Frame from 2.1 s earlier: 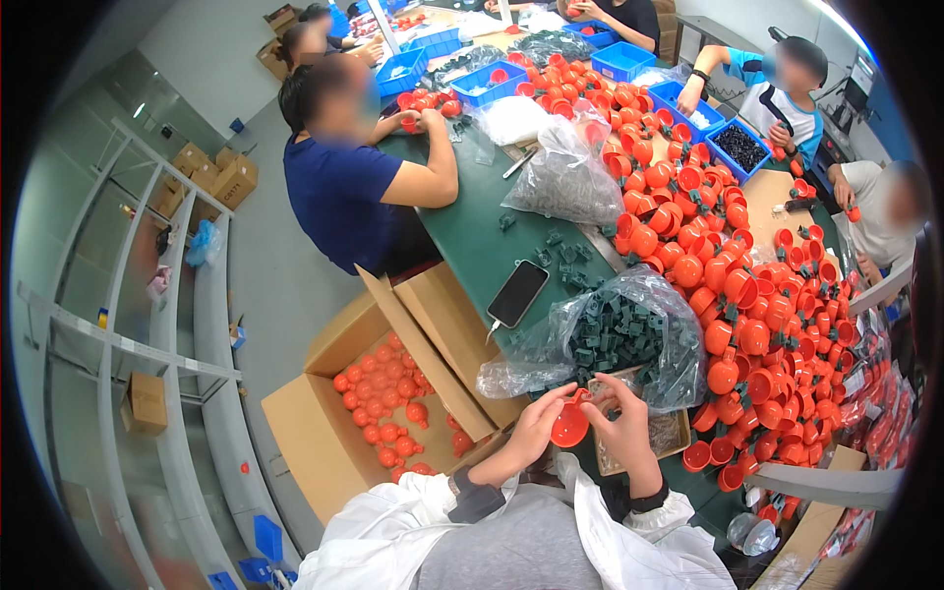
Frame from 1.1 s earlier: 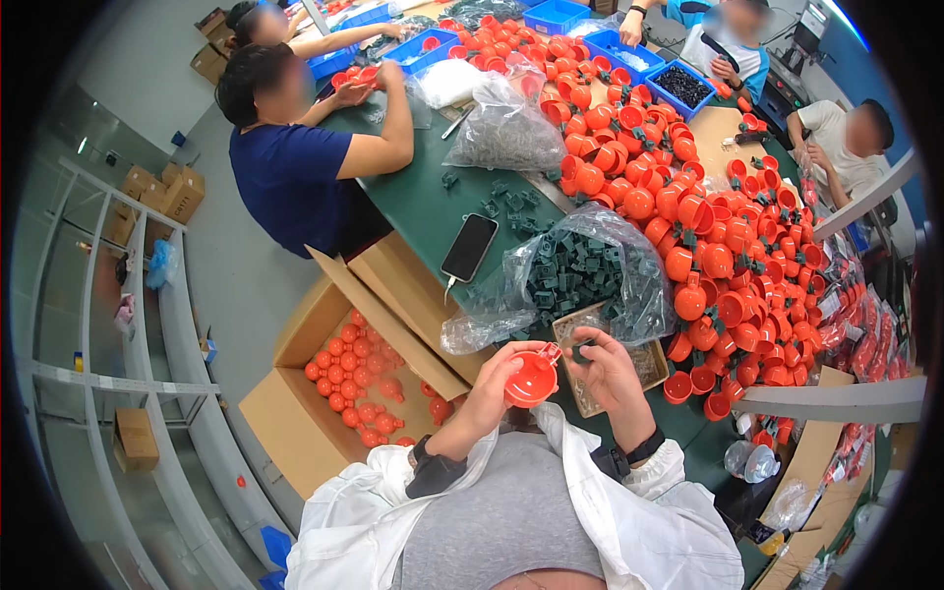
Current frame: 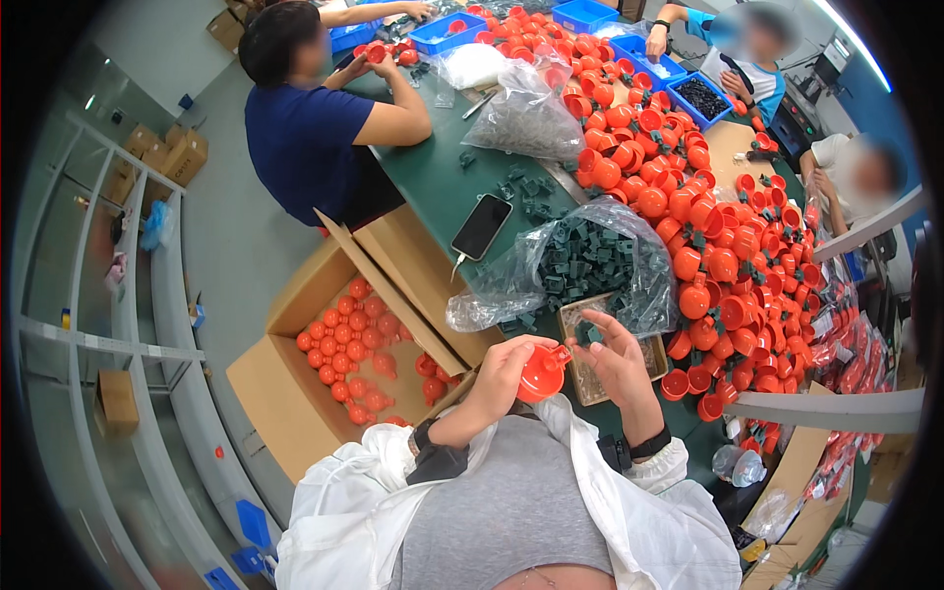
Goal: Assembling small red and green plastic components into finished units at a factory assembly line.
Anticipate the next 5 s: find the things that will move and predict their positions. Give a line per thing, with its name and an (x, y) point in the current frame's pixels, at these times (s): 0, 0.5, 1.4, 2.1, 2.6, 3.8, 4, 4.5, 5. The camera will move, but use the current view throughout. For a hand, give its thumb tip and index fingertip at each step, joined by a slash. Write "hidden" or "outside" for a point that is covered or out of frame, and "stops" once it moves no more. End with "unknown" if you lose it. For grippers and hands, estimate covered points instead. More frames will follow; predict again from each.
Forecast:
red plastic cup: (540, 373) (539, 374) (529, 367) (491, 354) hidden hidden hidden hidden hidden
dark green plastic clip: (588, 335) (575, 351) (562, 359) (523, 354) hidden hidden hidden hidden hidden
red plastic cup: hidden hidden hidden hidden hidden (473, 383) (503, 393) (519, 391) (527, 388)
left hand: (528, 344)/(553, 347) (529, 344)/(554, 349) (523, 341)/(544, 349) (495, 361)/(483, 331) (429, 374)/(403, 358) (460, 360)/(487, 369) (493, 366)/(516, 372) (511, 364)/(524, 364) (527, 362)/(529, 352)
right hand: (591, 345)/(585, 315) (575, 369)/(570, 340) (553, 373)/(548, 351) (528, 353)/(517, 338) (715, 292)/(736, 277) (598, 334)/(602, 332) (594, 333)/(597, 333) (591, 329)/(591, 327) (550, 360)/(547, 356)

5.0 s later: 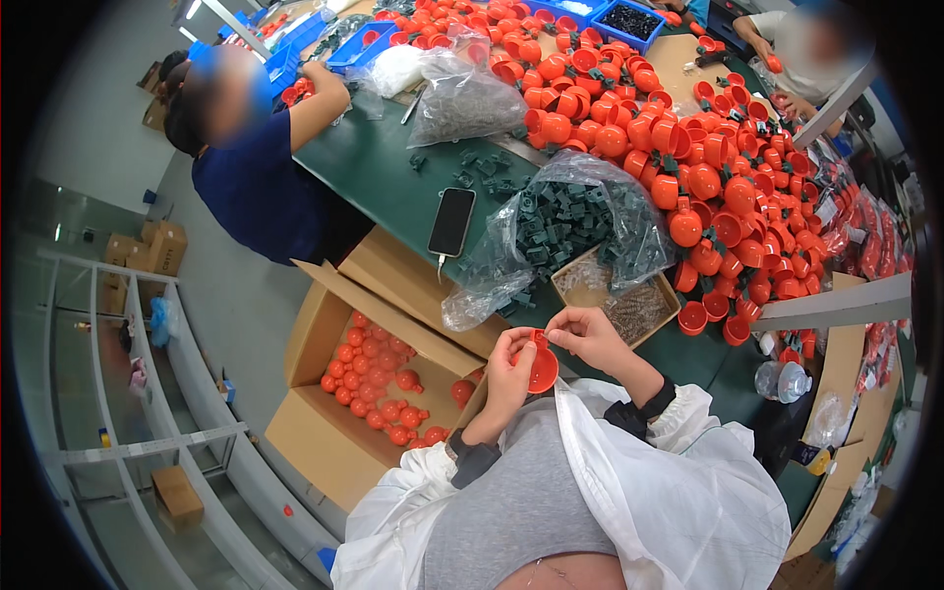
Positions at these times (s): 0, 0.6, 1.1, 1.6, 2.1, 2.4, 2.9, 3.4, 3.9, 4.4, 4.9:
red plastic cup: (538, 367) (534, 375) (525, 385) (532, 371) (531, 371) (524, 368) (521, 363) (538, 366) (531, 377) stops
dark green plastic clip: hidden hidden hidden hidden hidden hidden (574, 244) (592, 315) (553, 342) (554, 344) (553, 361)
left hand: (530, 342)/(531, 331) (527, 349)/(530, 339) (530, 354)/(528, 349) (518, 348)/(526, 334) (516, 347)/(523, 334) (508, 347)/(519, 333) (503, 346)/(516, 328) (517, 355)/(534, 331) (495, 358)/(531, 349) (500, 355)/(533, 348) (506, 357)/(533, 356)
right hand: (551, 334)/(548, 331) (545, 337)/(546, 329) (588, 299)/(590, 294) (548, 348)/(545, 338) (539, 346)/(534, 338) (544, 285)/(542, 272) (571, 248)/(572, 239) (610, 300)/(594, 297) (561, 359)/(542, 331) (557, 360)/(540, 335) (554, 369)/(536, 354)

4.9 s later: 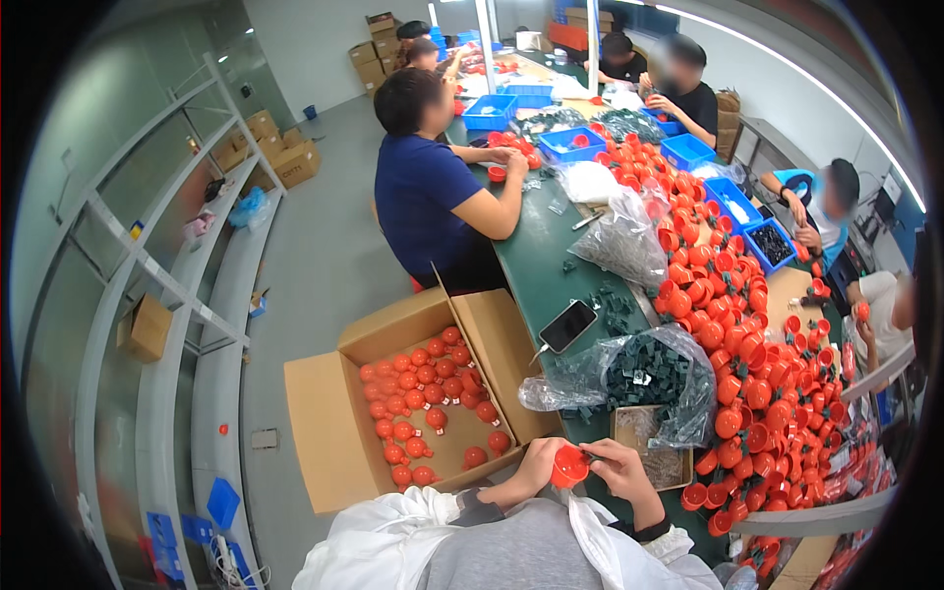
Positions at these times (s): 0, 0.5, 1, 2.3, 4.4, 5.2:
red plastic cup: (568, 466) (559, 462) (544, 449) hidden hidden hidden
red plastic cup: hidden hidden hidden hidden (556, 490) (499, 511)
left hand: (558, 439)/(575, 451) (551, 438)/(570, 450) (561, 446)/(558, 438) (473, 409)/(466, 397) (556, 470)/(562, 459) (515, 513)/(519, 504)
right hand: (591, 465)/(584, 447) (581, 467)/(576, 448) (570, 462)/(566, 441) (635, 450)/(637, 447) (582, 469)/(579, 462) (516, 514)/(525, 505)

